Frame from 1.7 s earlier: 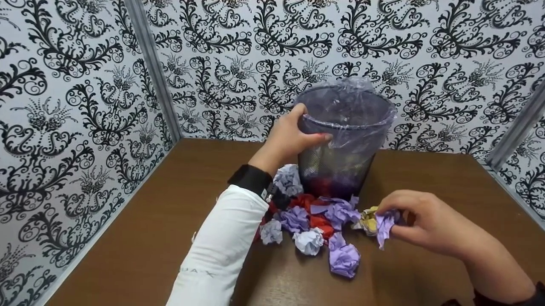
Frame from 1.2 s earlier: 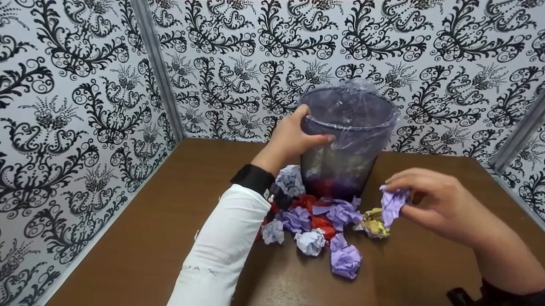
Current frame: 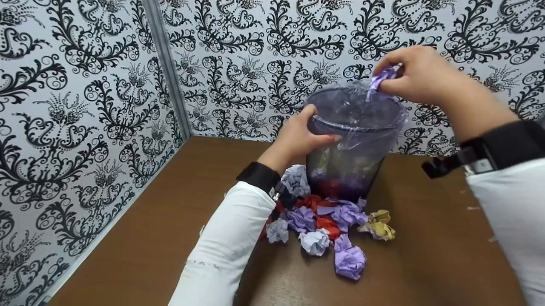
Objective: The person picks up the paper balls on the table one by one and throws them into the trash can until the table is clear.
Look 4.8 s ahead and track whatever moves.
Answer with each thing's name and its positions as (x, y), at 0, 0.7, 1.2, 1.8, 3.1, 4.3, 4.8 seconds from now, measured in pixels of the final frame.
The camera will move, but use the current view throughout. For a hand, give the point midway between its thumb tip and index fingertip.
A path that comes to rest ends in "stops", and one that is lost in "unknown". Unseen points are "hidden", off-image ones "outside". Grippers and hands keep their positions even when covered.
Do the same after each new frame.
purple paper ball: (382, 80) (365, 103) (362, 114) hidden hidden hidden hidden
yellow paper ball: (379, 225) (379, 225) (379, 225) (379, 225) (379, 225) (381, 225) (390, 217)
right hand: (377, 85) (363, 109) (360, 119) (364, 116) (385, 213) (382, 232) (395, 221)

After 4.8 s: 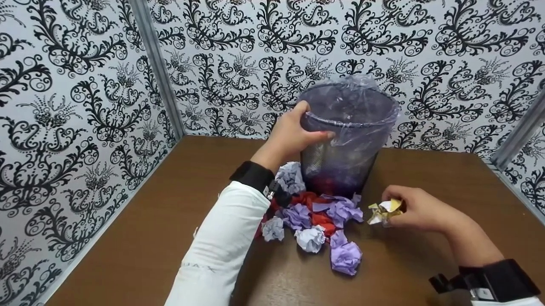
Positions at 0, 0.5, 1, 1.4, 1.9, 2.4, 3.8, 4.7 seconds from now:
yellow paper ball: (385, 212) (396, 197) (411, 172) (421, 114) (396, 64) (365, 68) hidden hidden
right hand: (389, 216) (398, 202) (413, 176) (419, 122) (392, 74) (363, 74) (353, 105) (343, 165)

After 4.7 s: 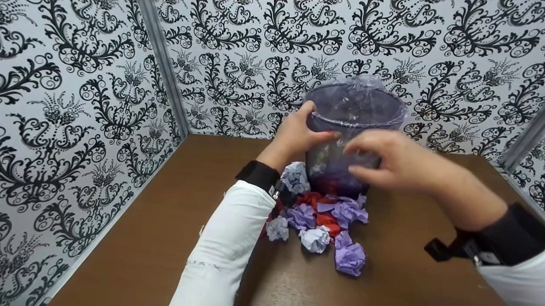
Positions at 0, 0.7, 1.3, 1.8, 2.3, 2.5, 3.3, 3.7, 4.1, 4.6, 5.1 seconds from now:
purple paper ball: (345, 211) (345, 211) (345, 206) (352, 203) (355, 202) (357, 201) (363, 190) (370, 181) (375, 174) (389, 140) (405, 96)
right hand: (349, 166) (346, 214) (347, 208) (356, 206) (362, 204) (364, 203) (368, 194) (376, 186) (382, 179) (397, 145) (412, 103)

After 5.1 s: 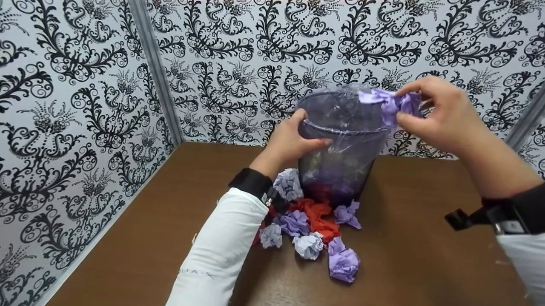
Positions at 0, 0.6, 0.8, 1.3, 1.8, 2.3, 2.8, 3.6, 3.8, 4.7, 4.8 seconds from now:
purple paper ball: (392, 105) (365, 83) (359, 89) (348, 120) (346, 122) hidden hidden hidden hidden hidden hidden
right hand: (399, 111) (371, 85) (363, 91) (352, 121) (351, 124) (347, 115) (361, 142) (345, 213) (345, 218) (348, 222) (349, 222)

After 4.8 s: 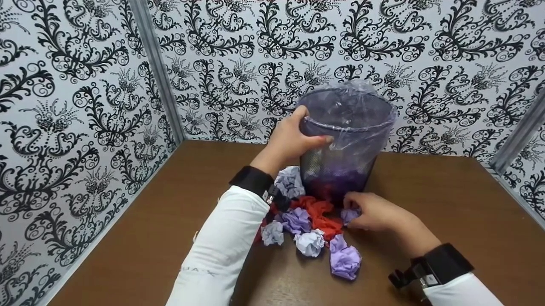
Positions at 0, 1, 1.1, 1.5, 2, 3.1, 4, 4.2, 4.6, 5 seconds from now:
purple paper ball: (349, 216) (353, 218) (353, 217) (359, 206) (366, 188) (367, 78) (365, 108) (361, 123) hidden hidden
right hand: (351, 220) (353, 220) (354, 219) (360, 208) (368, 191) (367, 79) (366, 110) (364, 111) (362, 111) (365, 141)

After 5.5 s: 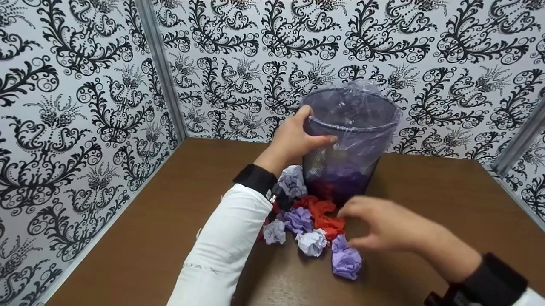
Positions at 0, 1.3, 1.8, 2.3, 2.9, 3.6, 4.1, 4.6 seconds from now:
purple paper ball: (346, 260) (354, 244) (375, 139) (376, 87) (373, 103) hidden hidden hidden
right hand: (346, 234) (353, 248) (377, 144) (377, 88) (377, 104) (372, 104) (351, 140) (310, 222)

